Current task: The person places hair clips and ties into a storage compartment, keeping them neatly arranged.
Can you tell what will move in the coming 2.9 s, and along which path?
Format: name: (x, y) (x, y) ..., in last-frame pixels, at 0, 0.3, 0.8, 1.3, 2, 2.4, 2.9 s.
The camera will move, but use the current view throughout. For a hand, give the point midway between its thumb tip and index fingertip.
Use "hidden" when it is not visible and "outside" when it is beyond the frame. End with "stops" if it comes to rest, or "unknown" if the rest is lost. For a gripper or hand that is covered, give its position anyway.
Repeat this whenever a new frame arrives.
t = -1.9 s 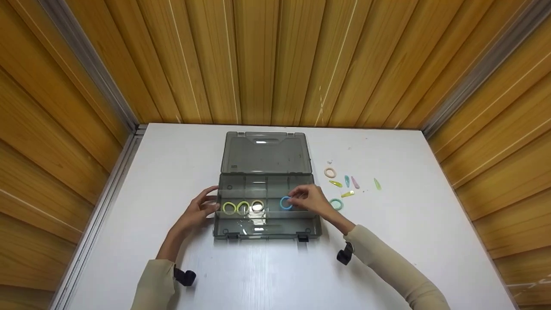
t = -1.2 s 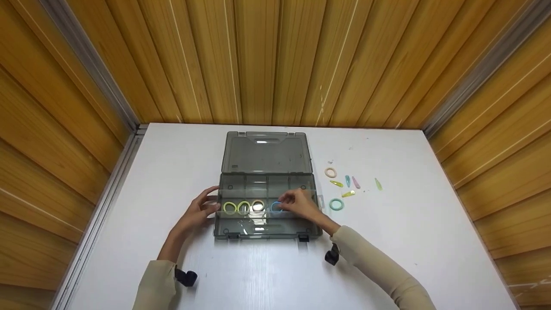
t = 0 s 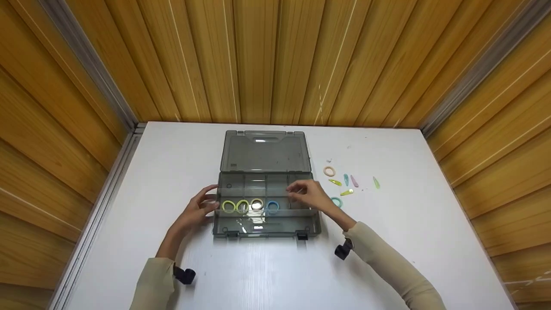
mint green hair tie: (336, 202) (336, 202) (336, 202) (335, 203) (336, 204) (337, 196) (313, 190)
right hand: (293, 196) (312, 188) (336, 191) (344, 200) (343, 203) (343, 194) (321, 189)

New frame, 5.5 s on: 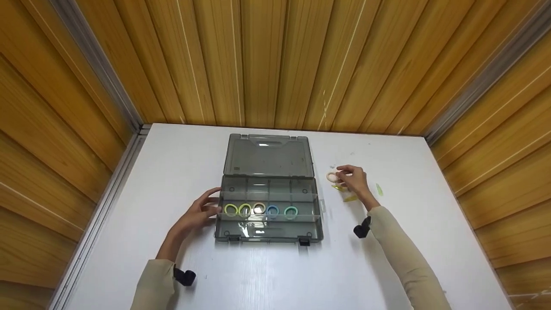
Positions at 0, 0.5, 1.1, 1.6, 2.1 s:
right hand: (342, 174) (340, 178) (341, 179) (343, 180) (334, 187)

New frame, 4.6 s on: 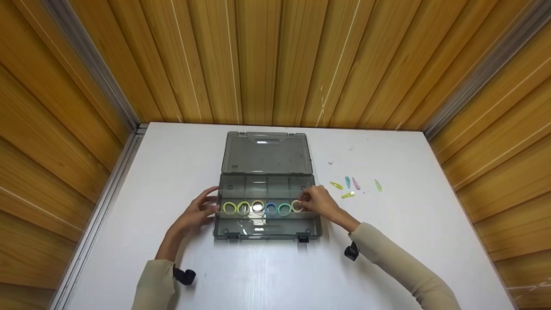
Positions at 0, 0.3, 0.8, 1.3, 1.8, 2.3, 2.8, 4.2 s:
yellow hair clip: (348, 195) (348, 195) (348, 195) (348, 195) (348, 195) (349, 195) (350, 195) (332, 179)
right hand: (304, 205) (304, 203) (328, 187) (354, 193) (354, 197) (354, 197) (355, 198) (338, 183)

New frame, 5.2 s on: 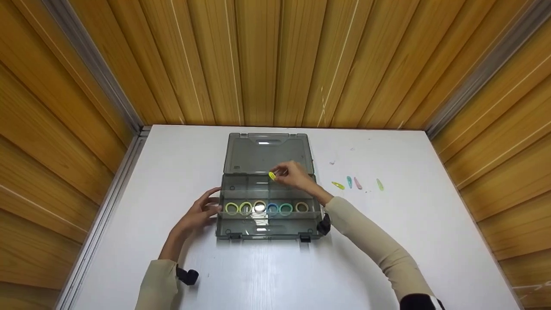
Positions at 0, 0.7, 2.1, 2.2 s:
yellow hair clip: (272, 176) (249, 173) (233, 187) (234, 188)
right hand: (278, 179) (255, 176) (240, 190) (241, 190)

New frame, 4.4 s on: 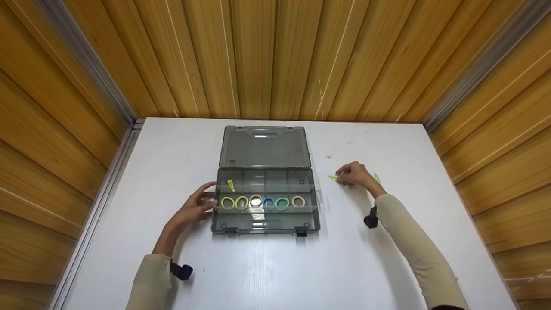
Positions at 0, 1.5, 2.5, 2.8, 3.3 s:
yellow hair clip: (335, 179) (328, 179) (331, 175) (329, 172) (321, 167)
right hand: (342, 180) (334, 183) (337, 179) (336, 176) (326, 170)

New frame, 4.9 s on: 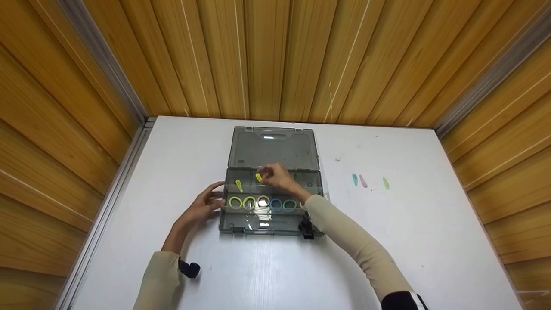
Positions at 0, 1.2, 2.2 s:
right hand: (265, 181) (261, 184) (285, 174)

